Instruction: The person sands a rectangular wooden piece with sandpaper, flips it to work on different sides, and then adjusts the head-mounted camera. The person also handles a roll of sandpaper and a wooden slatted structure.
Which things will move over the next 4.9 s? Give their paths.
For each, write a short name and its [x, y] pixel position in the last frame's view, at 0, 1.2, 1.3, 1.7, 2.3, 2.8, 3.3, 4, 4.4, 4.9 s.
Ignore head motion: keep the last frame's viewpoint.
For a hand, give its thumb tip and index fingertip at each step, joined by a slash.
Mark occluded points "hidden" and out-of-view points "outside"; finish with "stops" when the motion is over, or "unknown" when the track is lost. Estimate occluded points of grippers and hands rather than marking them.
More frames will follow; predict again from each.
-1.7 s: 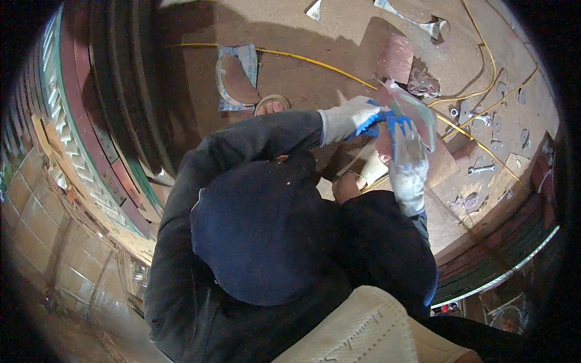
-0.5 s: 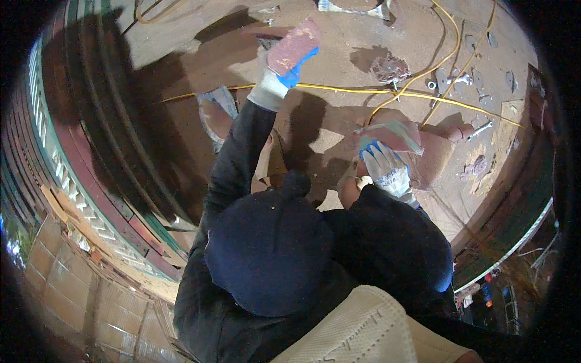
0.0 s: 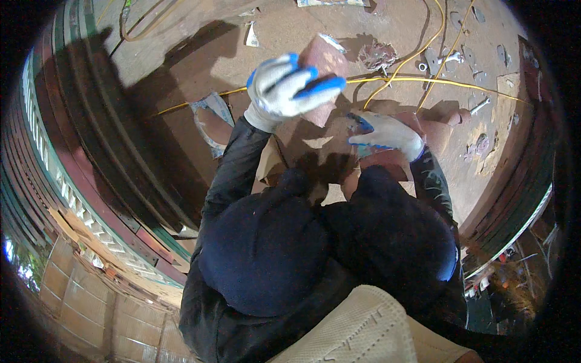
long maroon sandpaper roll: [434, 136] [434, 136] [434, 136] [416, 139] [482, 170] [476, 199] [468, 204] [490, 225] [487, 219] [470, 193]
short blue-backed sandpaper sheet: [381, 127] [393, 139] [388, 140] [392, 134] [498, 169] [493, 174] [489, 181] [471, 215] [466, 207] [472, 198]
left hand: [312, 85]/[322, 80] [356, 134]/[370, 128] [356, 134]/[369, 127] [353, 126]/[372, 126] [499, 137]/[513, 142] [494, 155]/[505, 159] [484, 165]/[497, 176] [467, 179]/[473, 193] [459, 191]/[467, 196] [468, 159]/[477, 156]
right hand: [353, 141]/[351, 116] [368, 163]/[372, 146] [373, 157]/[376, 145] [380, 161]/[383, 142] [493, 165]/[492, 138] [482, 175]/[482, 156] [473, 181]/[473, 165] [480, 216]/[473, 162] [474, 190]/[463, 173] [497, 214]/[499, 206]

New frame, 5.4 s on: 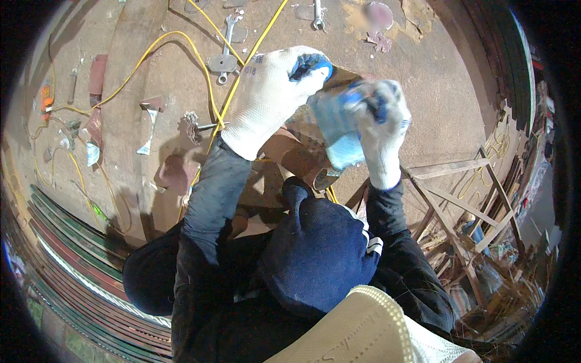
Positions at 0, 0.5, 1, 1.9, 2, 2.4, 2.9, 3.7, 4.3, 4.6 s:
long maroon sandpaper roll: [304, 150] [300, 137] [297, 145] [304, 148] [303, 149] [300, 149] [297, 157] [289, 163] [278, 120] [278, 126]
short blue-backed sandpaper sheet: [340, 125] [346, 97] [342, 91] [338, 96] [337, 98] [332, 107] [329, 118] [330, 128] [364, 102] [359, 119]
left hand: [324, 73]/[320, 62] [309, 65]/[309, 53] [300, 77]/[320, 60] [323, 76]/[317, 57] [325, 79]/[318, 60] [325, 73]/[319, 55] [319, 82]/[326, 63] [319, 100]/[328, 90] [280, 72]/[280, 68] [280, 68]/[279, 64]
right hand: [358, 102]/[361, 92] [390, 63]/[399, 59] [374, 54]/[395, 48] [352, 68]/[371, 34] [350, 71]/[368, 28] [350, 66]/[333, 38] [352, 73]/[345, 54] [337, 92]/[335, 93] [378, 68]/[378, 56] [297, 89]/[301, 76]

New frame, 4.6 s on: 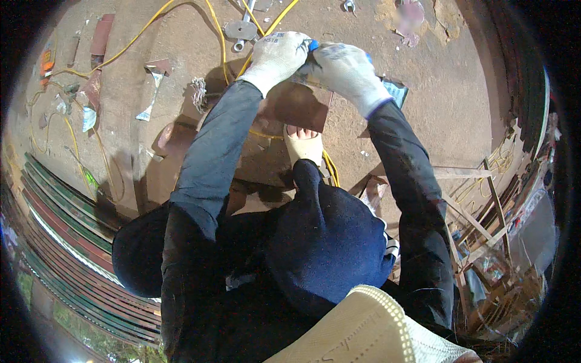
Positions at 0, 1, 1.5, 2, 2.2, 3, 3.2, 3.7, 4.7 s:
long maroon sandpaper roll: [292, 103] [272, 49] [328, 27] [299, 25] [276, 29] [332, 34] [333, 34] [332, 28] [343, 36]
short blue-backed sandpaper sheet: [394, 93] [394, 93] [394, 93] [387, 106] [318, 81] [245, 60] [245, 61] [254, 62] [266, 62]
left hand: [304, 43]/[301, 39] [122, 12]/[123, 23] [213, 21]/[205, 16] [207, 22]/[216, 22] [255, 23]/[261, 22] [220, 55]/[236, 46] [224, 60]/[236, 49] [220, 64]/[225, 57] [218, 64]/[220, 57]
right hand: [319, 68]/[324, 55] [406, 75]/[402, 66] [416, 42]/[421, 31] [397, 98]/[397, 94] [299, 27]/[281, 23] [246, 56]/[259, 37] [247, 60]/[257, 38] [288, 52]/[289, 36] [305, 45]/[309, 29]

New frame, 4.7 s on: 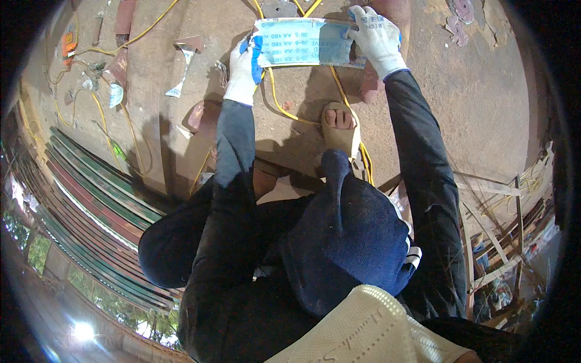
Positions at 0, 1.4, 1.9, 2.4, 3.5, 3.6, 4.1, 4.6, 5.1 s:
long maroon sandpaper roll: [390, 23] [407, 32] [394, 44] [387, 48] [397, 20] [400, 22] [405, 45] [401, 30] [396, 29]
short blue-backed sandpaper sheet: [307, 43] [326, 49] [326, 54] [320, 55] [378, 67] [373, 66] [359, 55] [362, 62] [363, 60]
left hand: [254, 39]/[257, 33] [344, 28]/[340, 22] [351, 35]/[342, 26] [346, 32]/[339, 24] [349, 23]/[343, 20] [351, 24]/[344, 20] [331, 29]/[324, 18] [333, 37]/[323, 28] [326, 38]/[319, 30]
right hand: [349, 27]/[353, 11] [374, 45]/[384, 33] [334, 65]/[355, 63] [336, 61]/[342, 59] [409, 52]/[404, 39] [388, 46]/[381, 31] [362, 15]/[361, 7] [349, 48]/[345, 2] [350, 29]/[346, 17]

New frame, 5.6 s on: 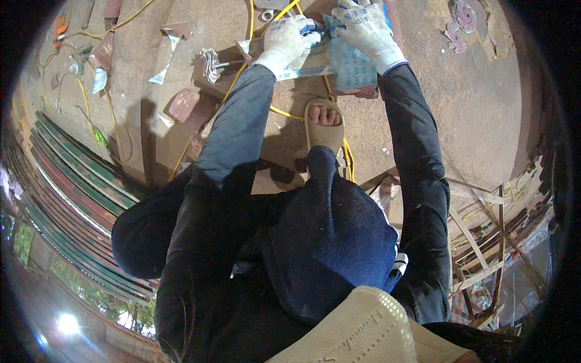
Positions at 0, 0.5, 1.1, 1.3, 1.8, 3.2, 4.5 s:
long maroon sandpaper roll: [392, 32] [393, 30] [387, 16] [388, 20] [382, 18] [350, 35] [392, 24]
short blue-backed sandpaper sheet: [352, 62] [355, 67] [357, 63] [358, 69] [347, 70] [366, 62] [366, 62]
white-backed sandpaper strip: hidden hidden hidden hidden hidden [264, 48] [121, 39]
left hand: [315, 38]/[307, 25] [320, 39]/[311, 29] [319, 41]/[320, 33] [329, 43]/[327, 36] [327, 39]/[328, 37] [228, 27]/[234, 28] [89, 24]/[90, 26]
right hand: [338, 26]/[341, 20] [341, 26]/[341, 21] [333, 34]/[338, 18] [339, 32]/[342, 26] [344, 35]/[345, 26] [397, 41]/[394, 21] [425, 17]/[437, 20]

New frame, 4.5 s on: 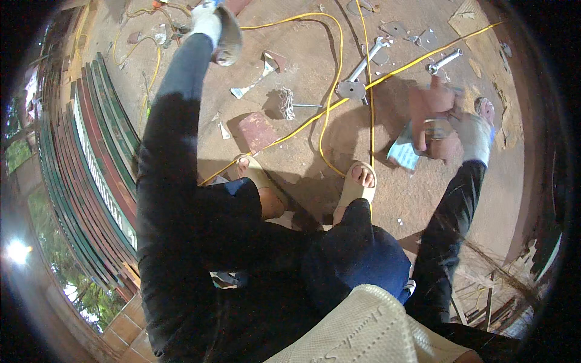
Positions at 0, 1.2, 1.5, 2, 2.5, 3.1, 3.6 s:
long maroon sandpaper roll: [434, 118] [427, 112] [423, 109] [423, 109] [423, 109] hidden hidden
white-backed sandpaper strip: [227, 38] [343, 62] [342, 67] [103, 248] [86, 78] hidden hidden
left hand: [212, 5]/[208, 8] [316, 79]/[324, 75] [296, 98]/[314, 91] [107, 301]/[122, 288] [78, 148]/[96, 124] unknown
right hand: [459, 115]/[467, 118] [401, 53]/[396, 48] [377, 16]/[358, 20] [82, 192]/[114, 185] unknown

